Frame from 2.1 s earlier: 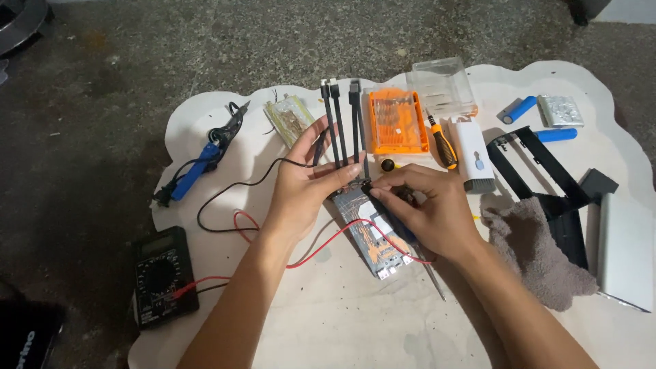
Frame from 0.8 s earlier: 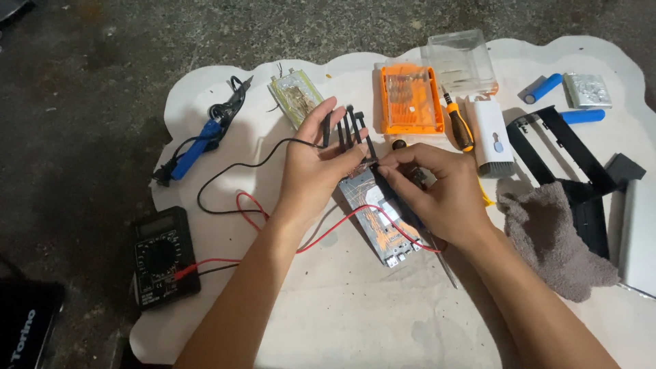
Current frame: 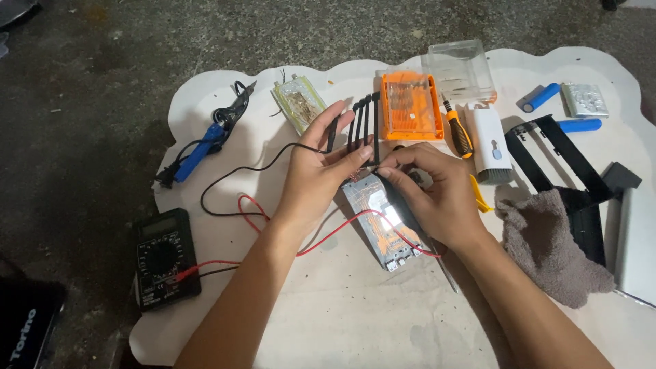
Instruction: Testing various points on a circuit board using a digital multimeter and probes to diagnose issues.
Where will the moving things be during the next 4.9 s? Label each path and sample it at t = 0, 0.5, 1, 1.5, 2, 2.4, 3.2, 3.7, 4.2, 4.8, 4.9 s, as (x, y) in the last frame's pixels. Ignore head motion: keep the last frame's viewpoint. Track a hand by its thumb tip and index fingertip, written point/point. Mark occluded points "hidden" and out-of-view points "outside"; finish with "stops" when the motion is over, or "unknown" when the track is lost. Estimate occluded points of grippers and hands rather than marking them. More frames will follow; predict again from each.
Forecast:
black multimeter probe: (332, 134) (334, 134) (330, 133) (328, 134) (326, 132) (329, 133) (317, 133) (352, 144) (330, 132) (327, 131) (333, 133)
small blue circuit board: hidden hidden hidden hidden hidden hidden (411, 174) (399, 168) (384, 156) (384, 160) (387, 165)
left hand: (367, 151)/(340, 106) (369, 153)/(340, 99) (364, 151)/(335, 99) (362, 148)/(336, 103) (361, 147)/(335, 104) (350, 151)/(329, 97) (348, 142)/(330, 102) (382, 173)/(372, 113) (364, 155)/(345, 97) (363, 155)/(343, 98) (369, 160)/(351, 101)
right hand: (383, 168)/(381, 162) (383, 170)/(382, 162) (380, 173)/(388, 151) (383, 179)/(387, 151) (387, 178)/(387, 156) (410, 157)/(410, 143) (429, 144)/(430, 134) (420, 146)/(422, 140) (433, 140)/(427, 140) (412, 160)/(409, 137) (408, 163)/(406, 143)

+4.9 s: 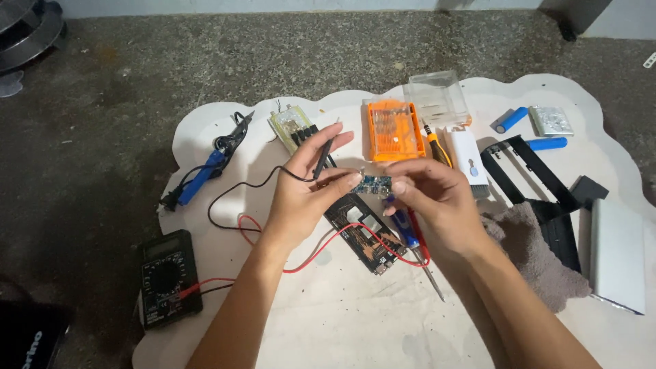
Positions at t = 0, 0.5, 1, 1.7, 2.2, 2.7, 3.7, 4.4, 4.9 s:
black multimeter probe: (323, 157) (323, 158) (315, 155) (313, 156) (309, 156) (311, 156) (313, 158) (315, 161) (307, 160)
small blue circuit board: (373, 184) (375, 183) (367, 180) (360, 185) (355, 188) (359, 182) (368, 176) (369, 178) (359, 175)
left hand: (356, 180)/(338, 129) (356, 178)/(338, 127) (348, 176)/(328, 125) (344, 183)/(329, 130) (339, 180)/(325, 131) (341, 176)/(328, 130) (351, 173)/(334, 132) (352, 174)/(338, 134) (342, 171)/(328, 131)
right hand: (392, 182)/(390, 164) (401, 173)/(399, 174) (418, 162)/(411, 163) (403, 181)/(403, 165) (403, 185)/(401, 180) (392, 192)/(398, 164) (408, 165)/(410, 162) (400, 171)/(400, 170) (403, 169)/(399, 169)

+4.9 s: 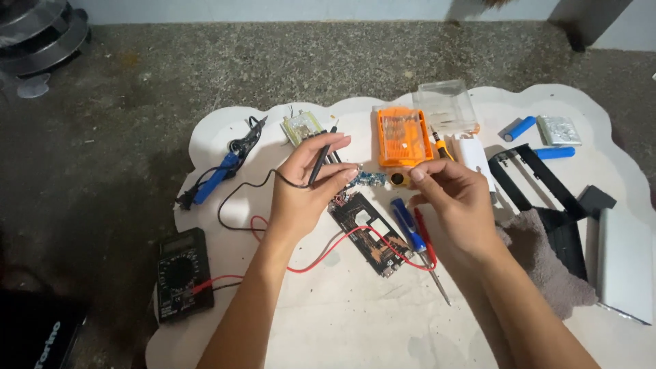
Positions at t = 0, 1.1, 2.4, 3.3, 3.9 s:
black multimeter probe: (320, 163) (320, 165) (356, 183) (349, 188) (305, 196)
small blue circuit board: (369, 178) (370, 181) hidden (380, 190) (379, 194)
white power bank casing: (475, 158) (475, 158) (474, 152) (465, 147) (458, 160)
left hand: (353, 175)/(340, 136) (356, 177)/(343, 139) (373, 177)/(380, 164) (372, 178)/(381, 169) (331, 197)/(324, 197)
right hand: (412, 174)/(408, 174) (419, 175)/(416, 173) (428, 174)/(420, 169) (472, 171)/(461, 131) (460, 167)/(454, 169)

